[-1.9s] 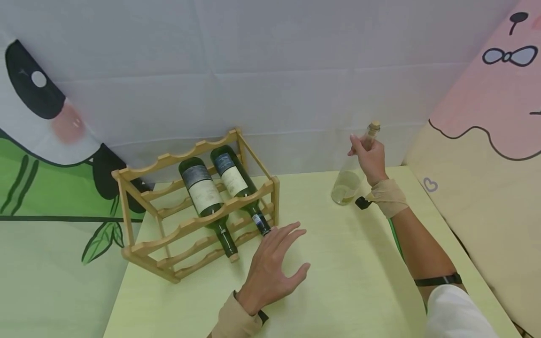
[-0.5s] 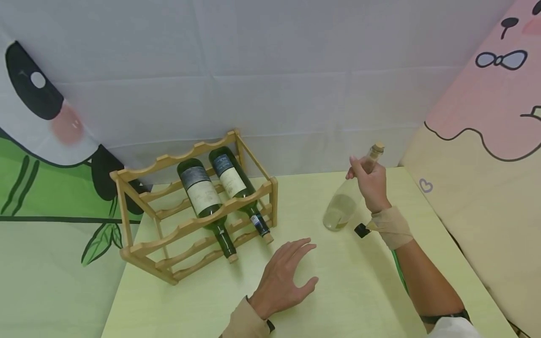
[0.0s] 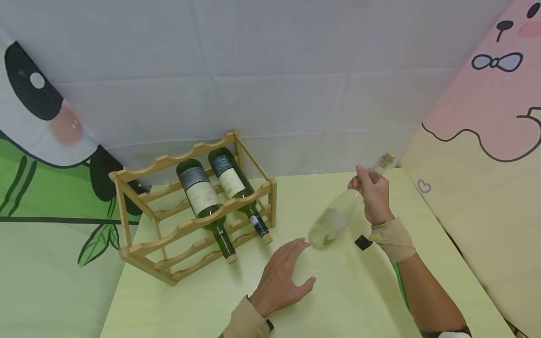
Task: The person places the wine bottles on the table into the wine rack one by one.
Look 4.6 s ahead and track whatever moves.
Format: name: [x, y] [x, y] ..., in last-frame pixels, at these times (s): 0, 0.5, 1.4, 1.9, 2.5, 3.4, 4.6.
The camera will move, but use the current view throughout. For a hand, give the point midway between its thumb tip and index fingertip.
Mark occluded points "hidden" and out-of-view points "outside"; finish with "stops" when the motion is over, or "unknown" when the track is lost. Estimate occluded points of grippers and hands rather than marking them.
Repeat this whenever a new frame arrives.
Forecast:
clear glass wine bottle: [341, 210] [337, 225] [330, 237] [330, 239] [327, 241] [326, 242] [326, 245]
right hand: [349, 174] [350, 187] [342, 195] [341, 200] [339, 201] [339, 204] [339, 206]

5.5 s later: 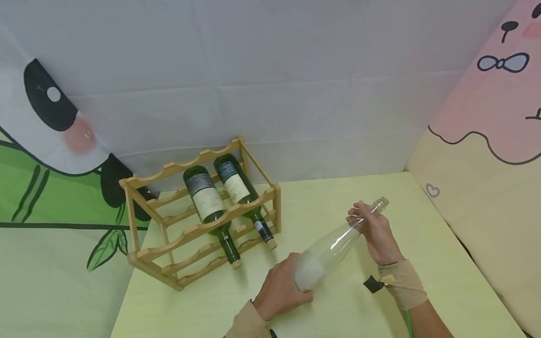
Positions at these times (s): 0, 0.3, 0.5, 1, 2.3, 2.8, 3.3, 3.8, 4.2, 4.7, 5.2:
clear glass wine bottle: [330, 252] [327, 251] [327, 252] [323, 254] [321, 259] [320, 262] [317, 266] [315, 268] [314, 271] stops
left hand: [300, 274] [297, 274] [296, 275] [292, 275] [287, 279] [284, 280] [281, 282] [280, 283] [280, 286] stops
right hand: [348, 206] [356, 206] [359, 206] [364, 203] [355, 215] [350, 227] [346, 241] [341, 251] [338, 256] [337, 260] [336, 264]

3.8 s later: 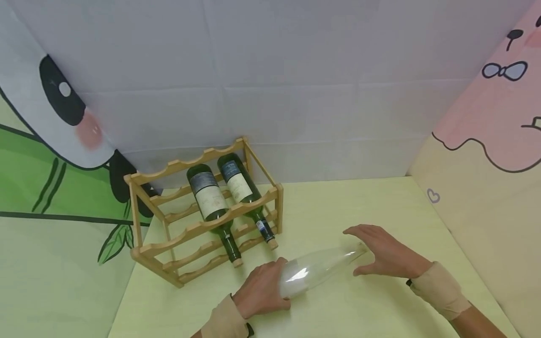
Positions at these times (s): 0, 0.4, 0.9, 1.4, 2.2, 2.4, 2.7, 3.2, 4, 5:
clear glass wine bottle: [315, 269] [314, 273] [314, 275] [314, 277] [314, 280] [314, 280] [314, 281] [313, 283] [313, 284] [312, 288]
left hand: [280, 283] [279, 286] [279, 287] [278, 288] [278, 291] [278, 291] stops
right hand: [341, 253] [338, 258] [337, 262] [336, 266] [335, 268] [336, 269] [342, 276] [348, 276] [351, 277] [352, 283]

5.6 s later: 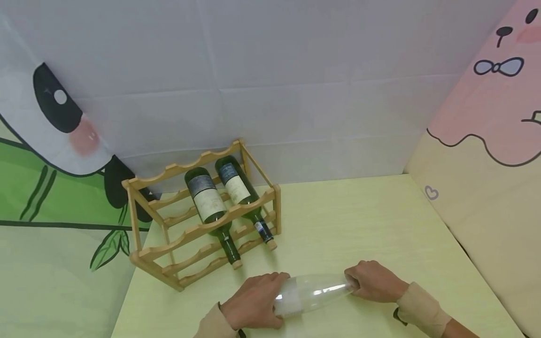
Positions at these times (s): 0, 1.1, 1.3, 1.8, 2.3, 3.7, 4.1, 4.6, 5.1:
clear glass wine bottle: [310, 292] [304, 296] [301, 297] [296, 296] [290, 297] [258, 297] [250, 293] [241, 290] [233, 289]
left hand: [279, 298] [276, 291] [254, 279] [148, 233] [145, 241] stops
right hand: [350, 286] [340, 297] [337, 298] [332, 302] [327, 308] [296, 321] [287, 319] [278, 323] [270, 326]

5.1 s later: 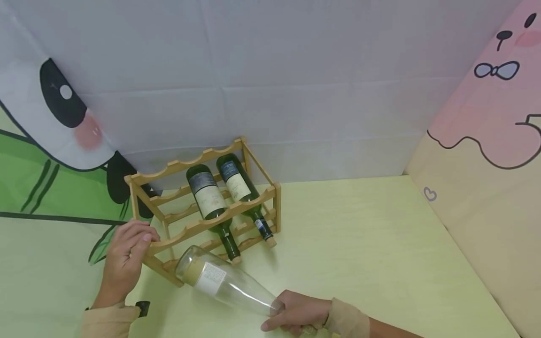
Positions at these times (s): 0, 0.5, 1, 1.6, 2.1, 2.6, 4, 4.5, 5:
clear glass wine bottle: [232, 285] [225, 284] [219, 281] [211, 278] [207, 276] [200, 275] [192, 269] [190, 267] [189, 264]
right hand: [268, 323] [262, 322] [255, 322] [243, 323] [233, 323] [226, 326] [205, 317] [202, 314] [201, 311]

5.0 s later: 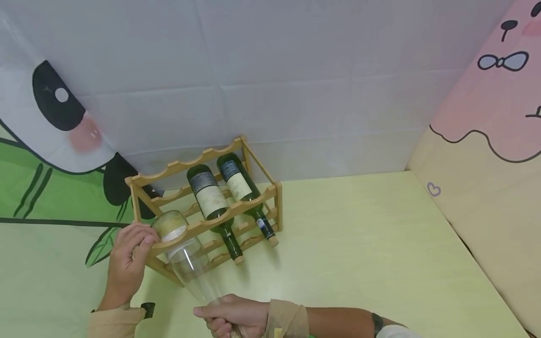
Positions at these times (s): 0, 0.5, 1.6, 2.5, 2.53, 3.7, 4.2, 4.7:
clear glass wine bottle: [191, 265] [189, 261] [187, 254] [185, 248] [185, 247] [184, 242] [183, 239] [183, 238]
left hand: [147, 239] [146, 238] [142, 217] [135, 210] [136, 209] [141, 211] stops
right hand: [204, 312] [202, 308] [197, 300] [191, 291] [191, 291] [178, 281] [178, 277] [177, 273]

